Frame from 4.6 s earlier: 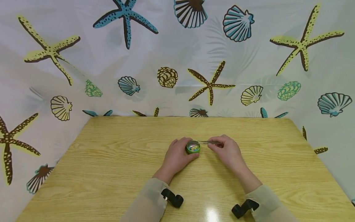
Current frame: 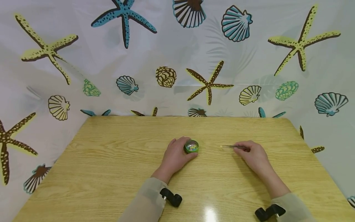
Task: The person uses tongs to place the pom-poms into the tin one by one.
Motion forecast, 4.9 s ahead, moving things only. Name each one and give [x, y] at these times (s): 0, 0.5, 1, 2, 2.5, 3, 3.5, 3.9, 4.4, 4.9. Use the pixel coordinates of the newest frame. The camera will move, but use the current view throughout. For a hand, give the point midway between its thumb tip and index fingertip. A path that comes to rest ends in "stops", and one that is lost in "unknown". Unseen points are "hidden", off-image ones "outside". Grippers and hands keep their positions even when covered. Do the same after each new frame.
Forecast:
metal tweezers: [235, 147] [228, 143] [220, 142] [207, 141] [205, 142] [205, 143] [210, 141] [220, 143] [229, 139] hidden
small yellow pom-pom: [221, 146] [214, 143] [206, 141] [193, 142] [192, 144] hidden hidden hidden hidden hidden
right hand: [219, 143] [213, 140] [206, 139] [194, 139] [192, 139] [192, 140] [197, 139] [205, 139] [215, 136] unknown

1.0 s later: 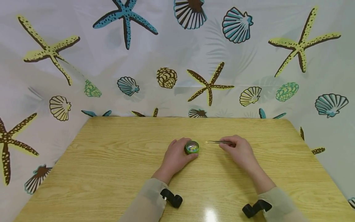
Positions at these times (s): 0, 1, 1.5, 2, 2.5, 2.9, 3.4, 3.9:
metal tweezers: [221, 142] [208, 142] [206, 143] [205, 143] [211, 142] [220, 143] [230, 140] hidden
small yellow pom-pom: [206, 142] [194, 143] [193, 144] hidden hidden hidden hidden hidden
right hand: [206, 139] [195, 140] [193, 140] [193, 140] [198, 140] [205, 140] [215, 137] unknown

